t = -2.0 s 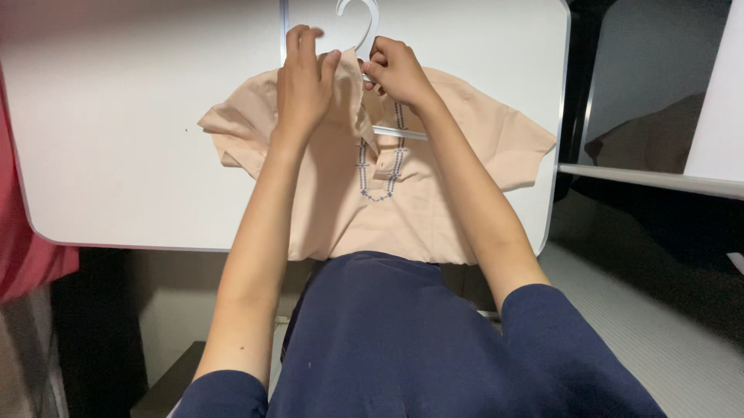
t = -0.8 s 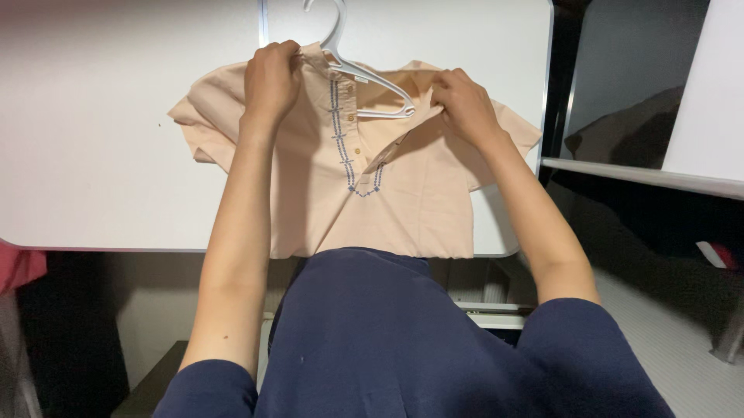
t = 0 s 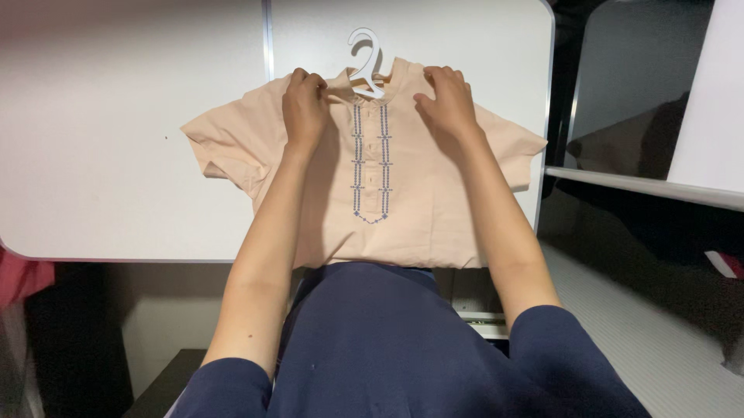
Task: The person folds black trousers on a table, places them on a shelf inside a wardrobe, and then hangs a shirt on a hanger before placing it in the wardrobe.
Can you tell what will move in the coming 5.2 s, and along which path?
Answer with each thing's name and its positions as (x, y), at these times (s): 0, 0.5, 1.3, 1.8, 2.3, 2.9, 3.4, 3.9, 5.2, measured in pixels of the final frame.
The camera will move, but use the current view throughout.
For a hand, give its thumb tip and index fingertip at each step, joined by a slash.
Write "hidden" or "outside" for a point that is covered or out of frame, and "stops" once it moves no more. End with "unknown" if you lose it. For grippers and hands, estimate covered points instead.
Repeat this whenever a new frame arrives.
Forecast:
peach short-sleeved shirt: (371, 176) (369, 180) (365, 191) (362, 188) (369, 187) (370, 190) (371, 189) (370, 189) (366, 182)
white plastic hanger: (370, 86) (350, 119) stops
left hand: (320, 91)/(322, 85) (350, 141)/(347, 141) (359, 139)/(354, 139) (359, 141)/(358, 141) (363, 137)/(356, 127) (366, 142)/(364, 131) (367, 140)/(369, 129) (367, 140)/(362, 130) (367, 162)/(365, 165)
right hand: (424, 96)/(426, 78) (359, 137)/(378, 137) (380, 144)/(382, 137) (370, 141)/(375, 145) (374, 142)/(373, 140) (376, 144)/(376, 147) (372, 147)/(375, 148) (382, 144)/(382, 145) (375, 165)/(376, 165)

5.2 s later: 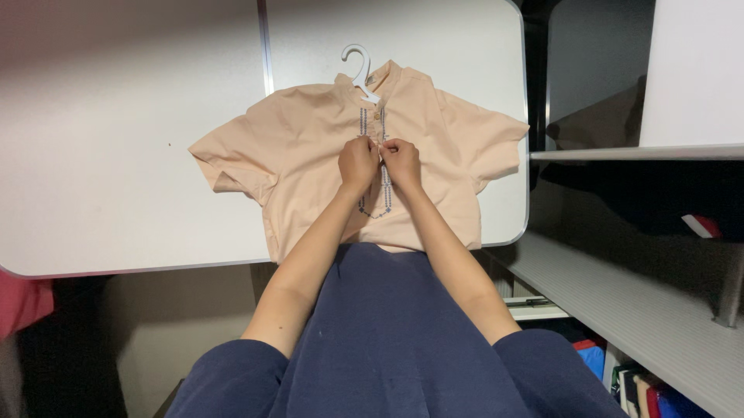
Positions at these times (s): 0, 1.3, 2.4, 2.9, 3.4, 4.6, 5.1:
left hand: (374, 146)/(372, 149) (375, 145)/(377, 152) (355, 144)/(359, 147) (368, 169)/(363, 169) (367, 168)/(366, 169) stops
right hand: (382, 148)/(383, 148) (378, 150)/(379, 148) (366, 172)/(382, 163) (380, 167)/(382, 167) (380, 168)/(383, 168) (373, 170)/(375, 168) (372, 168)/(372, 167)

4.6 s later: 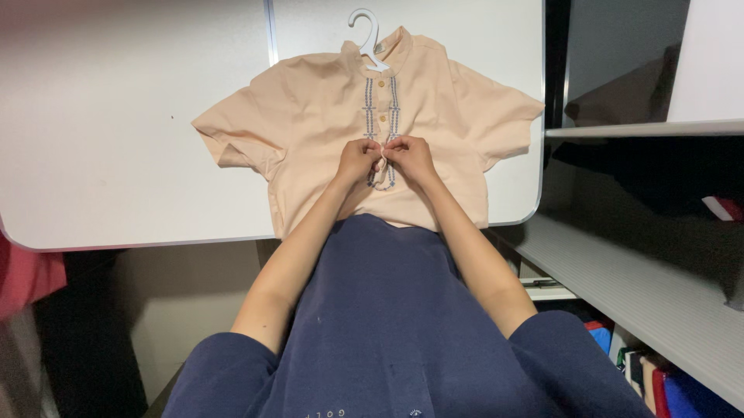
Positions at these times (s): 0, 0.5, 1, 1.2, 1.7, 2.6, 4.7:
peach short-sleeved shirt: (382, 139) (382, 138) (382, 134) (383, 134) (385, 130) (409, 106) (450, 44)
white plastic hanger: (374, 60) (374, 60) (374, 60) (374, 60) (374, 60) outside outside
left hand: (381, 149)/(382, 152) (379, 144)/(379, 150) (378, 142)/(375, 145) (378, 140)/(374, 142) (364, 132)/(362, 126) (355, 37)/(359, 20) outside
right hand: (386, 152)/(387, 150) (384, 150)/(384, 149) (385, 145)/(386, 147) (385, 143)/(385, 145) (396, 127)/(402, 125) outside unknown

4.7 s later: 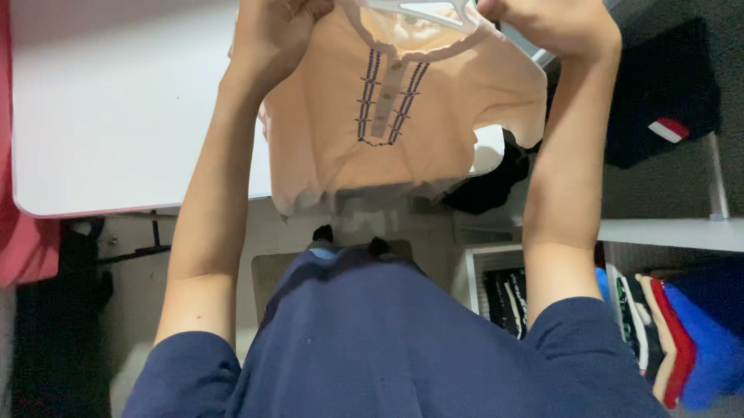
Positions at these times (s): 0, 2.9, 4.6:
peach short-sleeved shirt: (381, 110) (588, 84) hidden
left hand: (324, 0)/(321, 8) (536, 83)/(538, 70) unknown

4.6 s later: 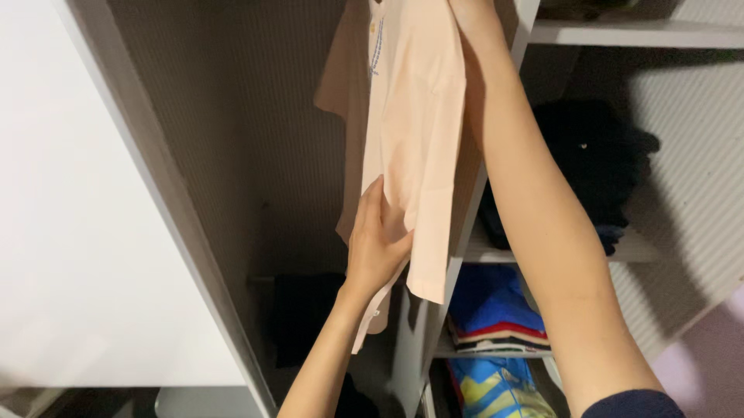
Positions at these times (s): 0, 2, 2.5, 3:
peach short-sleeved shirt: (401, 134) (394, 38) (387, 126) (363, 232)
left hand: (419, 225)/(377, 177) (415, 89)/(375, 40) (406, 145)/(399, 145) (348, 248)/(348, 247)

